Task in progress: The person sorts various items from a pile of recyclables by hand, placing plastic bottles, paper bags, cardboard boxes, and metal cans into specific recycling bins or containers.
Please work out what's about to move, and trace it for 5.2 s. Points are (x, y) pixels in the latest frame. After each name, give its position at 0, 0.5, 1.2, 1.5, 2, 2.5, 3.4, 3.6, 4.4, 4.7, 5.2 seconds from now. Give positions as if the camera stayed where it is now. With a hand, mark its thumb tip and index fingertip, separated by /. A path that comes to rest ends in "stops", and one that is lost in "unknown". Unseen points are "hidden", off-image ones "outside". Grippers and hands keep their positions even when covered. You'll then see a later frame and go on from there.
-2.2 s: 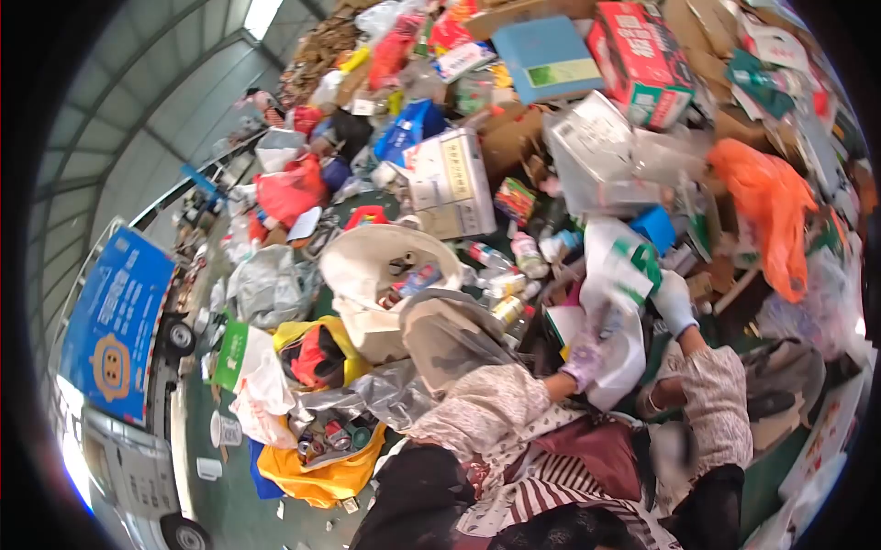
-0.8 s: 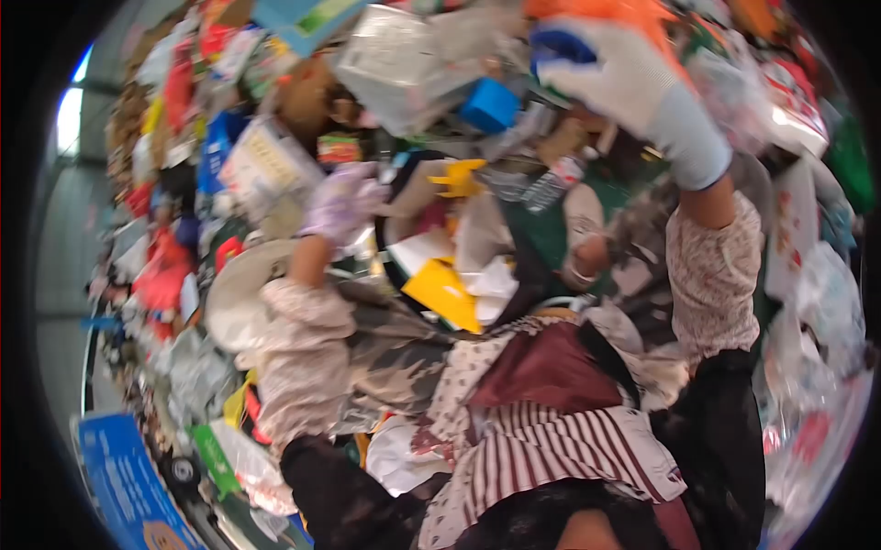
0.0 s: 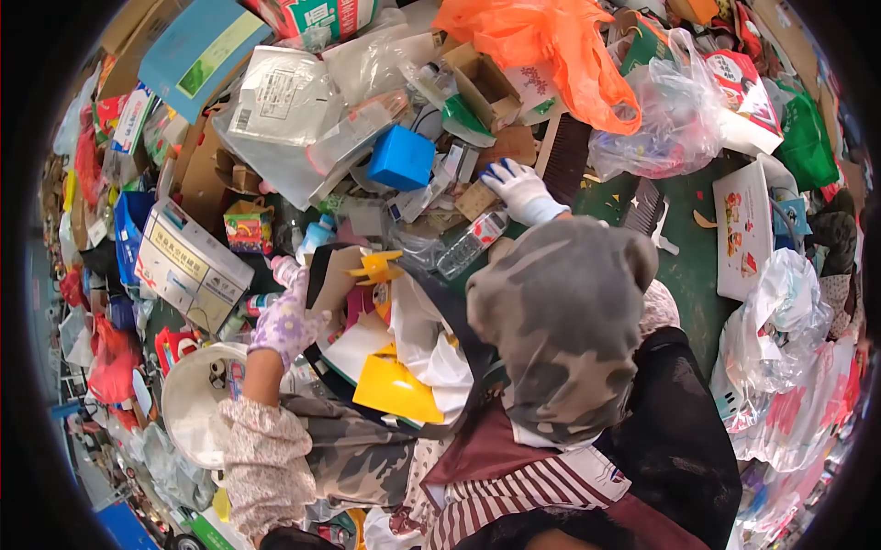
dark tote bag with white handles: (399, 341) (389, 332) (393, 331) (391, 327) (390, 333) (391, 334) (423, 348) (391, 332) (408, 335) (398, 305) (390, 343)
small brown cardboard box: (478, 198) (458, 170) (380, 332) (380, 332) (380, 332) (380, 332) hidden hidden hidden hidden hidden
flat cardboard box with white label: (512, 146) (512, 146) (512, 146) (492, 148) (503, 149) (459, 131) (321, 398) (350, 385) (324, 399) (327, 353) (353, 363)
open brown cardboard box: (482, 87) (482, 87) (482, 87) (482, 87) (482, 87) (482, 87) (293, 297) (338, 303) (330, 310) (330, 310) (365, 343)
left hand: (320, 318)/(299, 266) (317, 304)/(303, 257) (310, 298)/(304, 258) (313, 298)/(304, 255) (314, 303)/(304, 260) (311, 305)/(299, 267) (302, 310)/(304, 302) (296, 308)/(301, 296) (295, 307)/(298, 300) (299, 301)/(301, 295) (366, 354)/(357, 306)
right hand: (506, 207)/(485, 177) (475, 184)/(472, 168) (520, 168)/(515, 134) (517, 168)/(508, 130) (523, 179)/(533, 147) (497, 146)/(491, 118) (375, 361)/(332, 325) (383, 363)/(359, 327) (381, 407)/(342, 387) (366, 363)/(341, 352) (372, 370)/(349, 351)

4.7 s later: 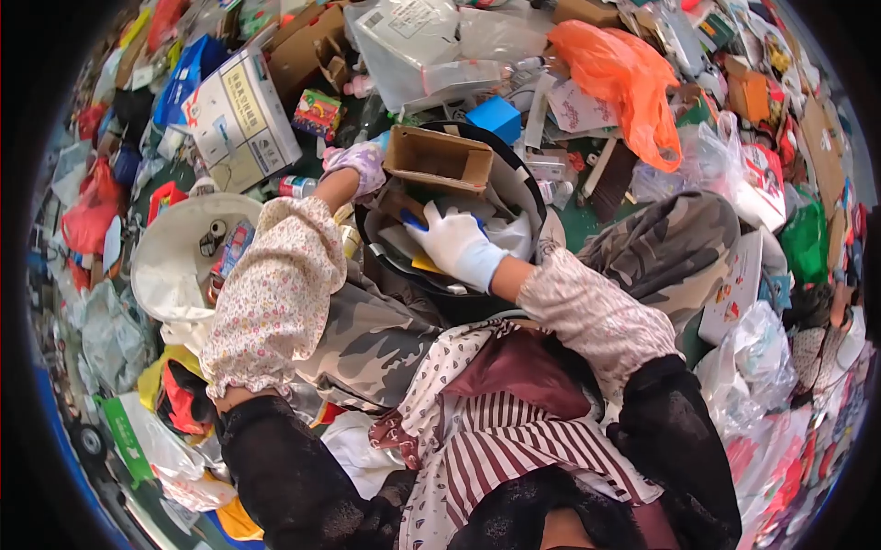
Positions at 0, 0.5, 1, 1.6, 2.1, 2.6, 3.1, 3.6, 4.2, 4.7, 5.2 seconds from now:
dark tote bag with white handles: (452, 220) (471, 218) (469, 216) (458, 218) (431, 249) (408, 244) (437, 263) stops
flat cardboard box with white label: (402, 209) (428, 223) (458, 239) (435, 246) (403, 243) stops
open brown cardboard box: (438, 159) (468, 196) (471, 192) (427, 188) (436, 194) (421, 212) (426, 209) (452, 196) (596, 227) stops
small blue paper box: (494, 120) (494, 120) (494, 120) (494, 120) (494, 120) (490, 108) (584, 141) (636, 95) (511, 92) (490, 90) (502, 85)
left hand: (363, 178)/(365, 176) (457, 210)/(483, 159) (471, 180)/(488, 146) (482, 224)/(485, 199) (482, 250)/(478, 233) (468, 269)/(463, 253) (470, 260)/(466, 244) (489, 249)/(498, 222) (563, 92)/(549, 71) (519, 76)/(508, 73) (518, 82)/(507, 68)
right hand: (430, 237)/(409, 219) (428, 249)/(415, 222) (515, 201)/(521, 188) (524, 210)/(517, 211) (693, 181)/(684, 137) (498, 126)/(511, 82) (608, 129)/(597, 130) (671, 100)/(656, 94) (558, 77)/(550, 39) (531, 73)/(539, 56) (539, 61)/(533, 49)

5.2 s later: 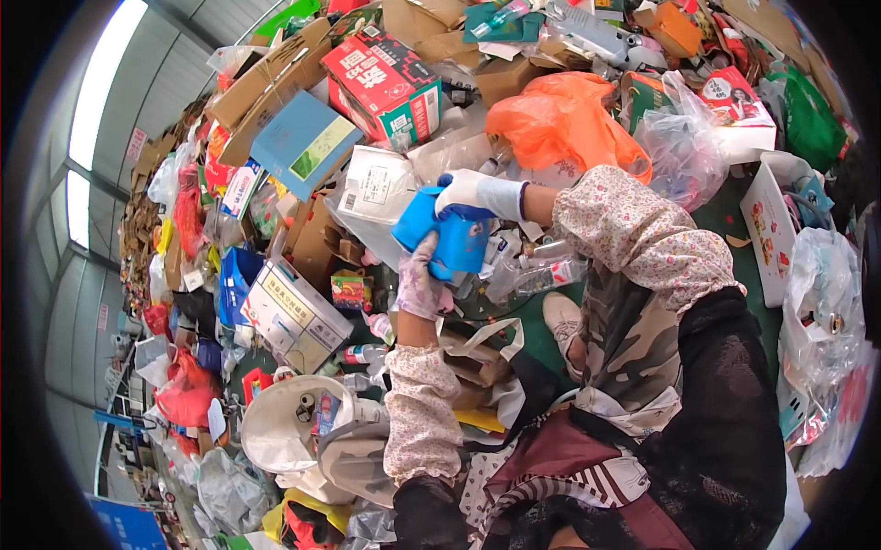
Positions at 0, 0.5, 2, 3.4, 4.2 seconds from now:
small blue paper box: (443, 231) (420, 244) (484, 304) (452, 334) (387, 295)
left hand: (433, 241)/(428, 226) (397, 233)/(417, 216) (439, 259)/(429, 242) (436, 294)/(429, 296) (327, 303)/(323, 303)
right hand: (436, 216)/(439, 195) (441, 275)/(400, 192) (458, 257)/(462, 257) (451, 285)/(453, 281) (435, 227)/(440, 223)

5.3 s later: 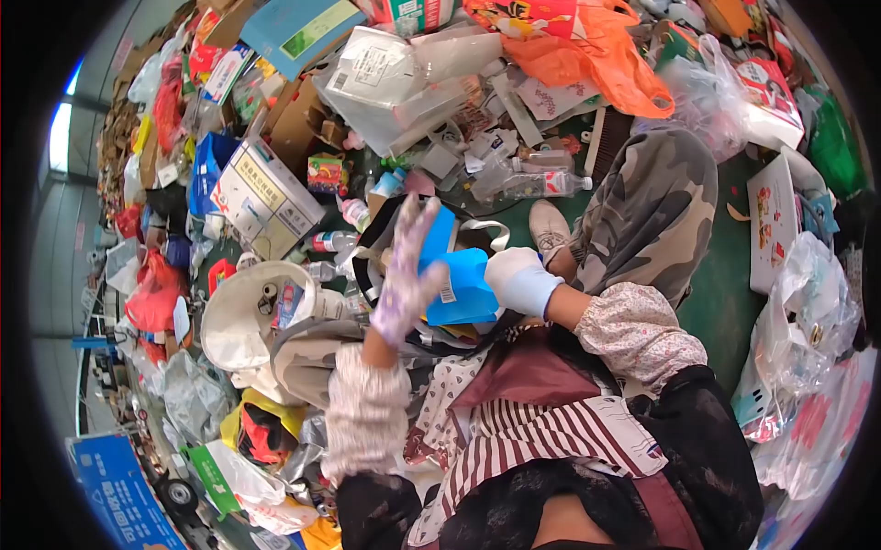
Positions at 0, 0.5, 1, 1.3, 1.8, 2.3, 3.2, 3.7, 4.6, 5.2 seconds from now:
dark tote bag with white handles: (427, 275) (435, 259) (430, 260) (432, 271) stops
small blue paper box: (454, 275) (445, 275) (459, 251) (470, 281) (473, 305) (477, 301) (477, 297) (479, 292) (473, 310) (478, 302)
red tote bag: hidden hidden hidden hidden (488, 118) (490, 112) outside outside stops
flattened white carton: hidden hidden hidden hidden hidden hidden hidden hidden (405, 112) (412, 132)
left hand: (467, 266)/(443, 199) (447, 279)/(429, 260) (472, 241)/(450, 230) (470, 233)/(450, 210) (461, 227)/(446, 211) (452, 229)/(445, 221) (460, 226)/(442, 210) (464, 230)/(444, 208) (463, 236)/(447, 222) (460, 230)/(443, 217)
right hand: (500, 288)/(507, 286) (489, 274)/(495, 237) (482, 292)/(475, 257) (657, 145)/(602, 91) (528, 133)/(531, 137) (566, 111)/(538, 105) outside outside (447, 127)/(430, 104) (452, 142)/(448, 138)

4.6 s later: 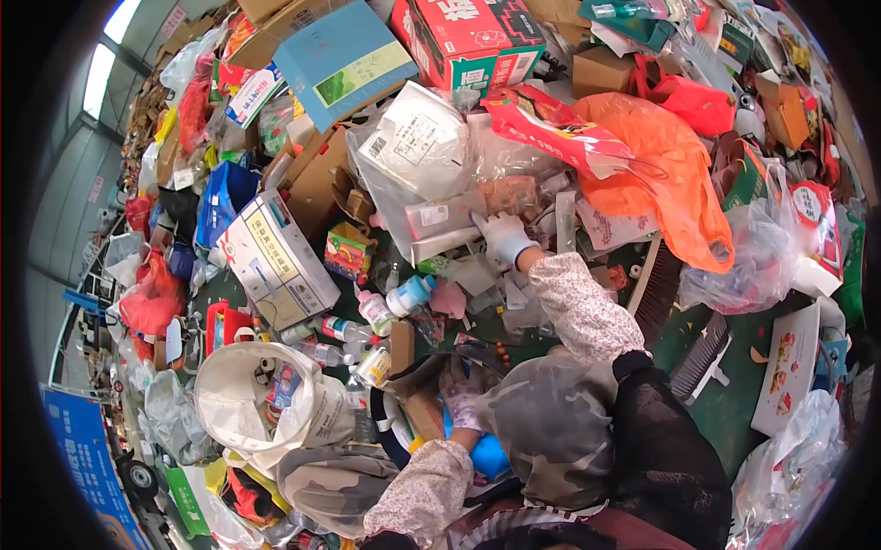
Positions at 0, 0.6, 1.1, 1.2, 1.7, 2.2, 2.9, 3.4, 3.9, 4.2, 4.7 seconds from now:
small blue paper box: (485, 451) (490, 446) (492, 447) (490, 448) (493, 446) (489, 456) (483, 470) stops
flattened white carton: (447, 220) (455, 259) (518, 298) (511, 297) (531, 252) (429, 466) (434, 429) (446, 412) stops
thin black cable: hidden hidden hidden hidden hidden hidden hidden hidden (562, 277) (597, 289) (678, 306)
white paper receipt: hidden hidden hidden hidden hidden hidden hidden hidden hidden (532, 279) (597, 297)
left hand: (489, 384)/(475, 365) (488, 379)/(472, 361) (486, 378)/(471, 361) (489, 378)/(472, 360) (486, 377)/(472, 359) (424, 367)/(423, 358) (464, 398)/(433, 380) (463, 388)/(439, 367) (460, 387)/(439, 365) stops
right hand: (493, 250)/(478, 215) (499, 283)/(494, 275) (547, 298)/(545, 288) (536, 297)/(540, 277) (562, 260)/(566, 248) (468, 475)/(460, 446) (472, 482)/(482, 427) (647, 306)/(648, 282) (570, 278)/(573, 264) (646, 280)/(637, 275) (765, 291)/(748, 276)

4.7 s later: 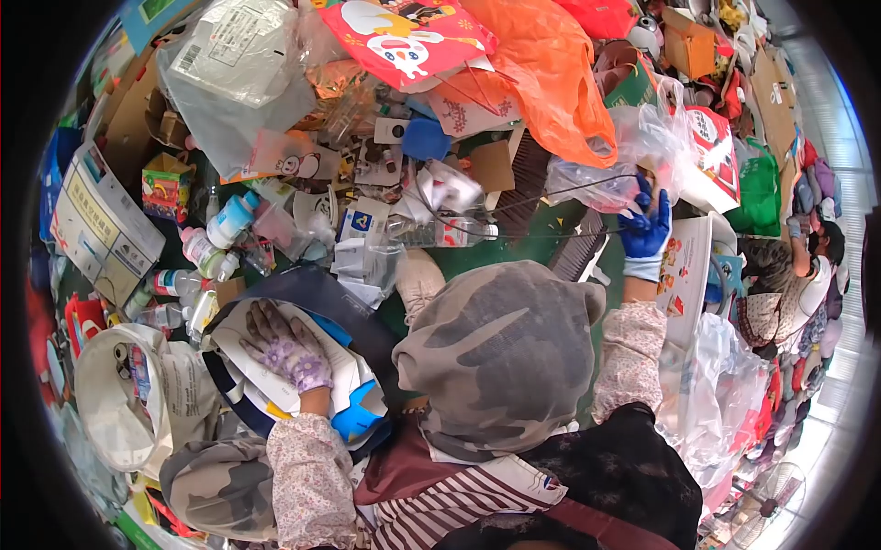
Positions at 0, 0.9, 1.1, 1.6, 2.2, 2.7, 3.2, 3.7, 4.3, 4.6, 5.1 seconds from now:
thin black cable: (551, 199) (460, 233) (441, 229) (470, 195) (610, 305) (590, 305) (573, 347) (544, 328) (552, 317) (552, 325) hidden
white paper receipt: (447, 188) (430, 204) (430, 204) (403, 168) (391, 155) stops
right hand: (663, 194)/(641, 174) (482, 253)/(495, 207) (457, 246)/(485, 197) (543, 186)/(523, 168) (684, 262)/(679, 246) (610, 354)/(611, 349) (611, 362)/(618, 360) (546, 244)/(552, 230) (581, 251)/(572, 232) (582, 252)/(572, 234) (469, 232)/(474, 196)

